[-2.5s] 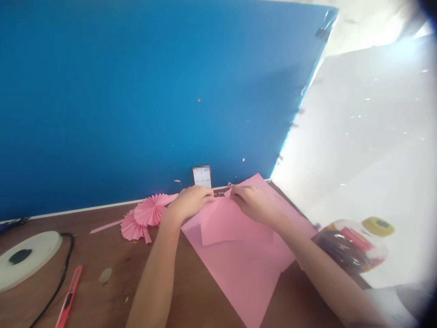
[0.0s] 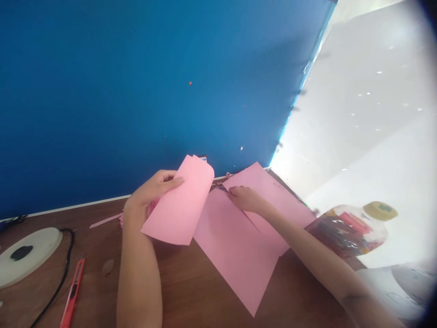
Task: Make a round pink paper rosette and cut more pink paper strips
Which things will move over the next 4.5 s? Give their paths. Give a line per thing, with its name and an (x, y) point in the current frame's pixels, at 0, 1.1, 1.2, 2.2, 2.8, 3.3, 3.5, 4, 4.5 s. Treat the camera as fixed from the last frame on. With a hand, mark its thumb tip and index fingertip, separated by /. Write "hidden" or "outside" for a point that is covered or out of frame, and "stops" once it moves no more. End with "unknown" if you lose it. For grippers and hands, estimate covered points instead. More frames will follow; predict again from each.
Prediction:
small pink paper sheet: (182, 204) (205, 222) (204, 222) (223, 244) (217, 233) (213, 233) (209, 228) (205, 224) (213, 230)
black-handled scissors: (221, 187) (236, 187) (235, 187) (229, 173) (230, 180) (224, 183) (221, 181) (219, 185) (221, 186)
left hand: (188, 181)/(190, 181) (219, 192)/(206, 198) (218, 191)/(204, 197) (230, 212)/(218, 210) (212, 197)/(203, 201) (206, 194)/(201, 198) (201, 193)/(196, 198) (199, 195)/(195, 197) (201, 190)/(193, 201)
right hand: (228, 191)/(233, 200) (245, 195)/(240, 195) (245, 195)/(240, 195) (235, 188)/(230, 176) (230, 177)/(236, 177) (225, 183)/(224, 181) (223, 183)/(223, 183) (221, 197)/(216, 181) (220, 195)/(218, 188)

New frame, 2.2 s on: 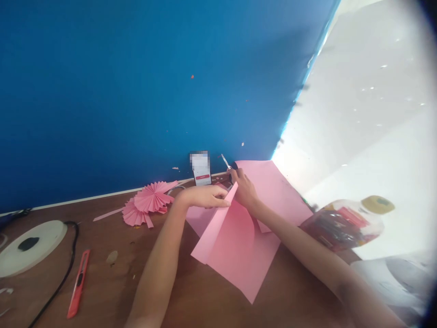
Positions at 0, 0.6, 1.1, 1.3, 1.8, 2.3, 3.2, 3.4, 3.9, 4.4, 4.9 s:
small pink paper sheet: (224, 237) (218, 226) (214, 227) (210, 221) (206, 218) (214, 224) (219, 227) (219, 229) (217, 230) stops
black-handled scissors: (229, 169) (231, 175) (226, 178) (223, 176) (221, 179) (222, 181) (222, 183) (222, 183) (218, 188) (219, 193) (219, 194)
left hand: (231, 206)/(218, 205) (213, 191)/(204, 195) (207, 189)/(202, 193) (202, 188)/(197, 193) (201, 190)/(196, 191) (202, 186)/(194, 196) (213, 181)/(213, 186) (214, 174)/(216, 172) (213, 175)/(215, 177) (192, 181)/(192, 183) (188, 183)/(189, 183)
right hand: (235, 183)/(230, 172) (230, 173)/(237, 173) (225, 178)/(224, 177) (224, 179)/(224, 179) (222, 192)/(217, 176) (220, 190)/(219, 183) (223, 196)/(219, 186) (222, 196)/(218, 187) (219, 202)/(216, 190) stops

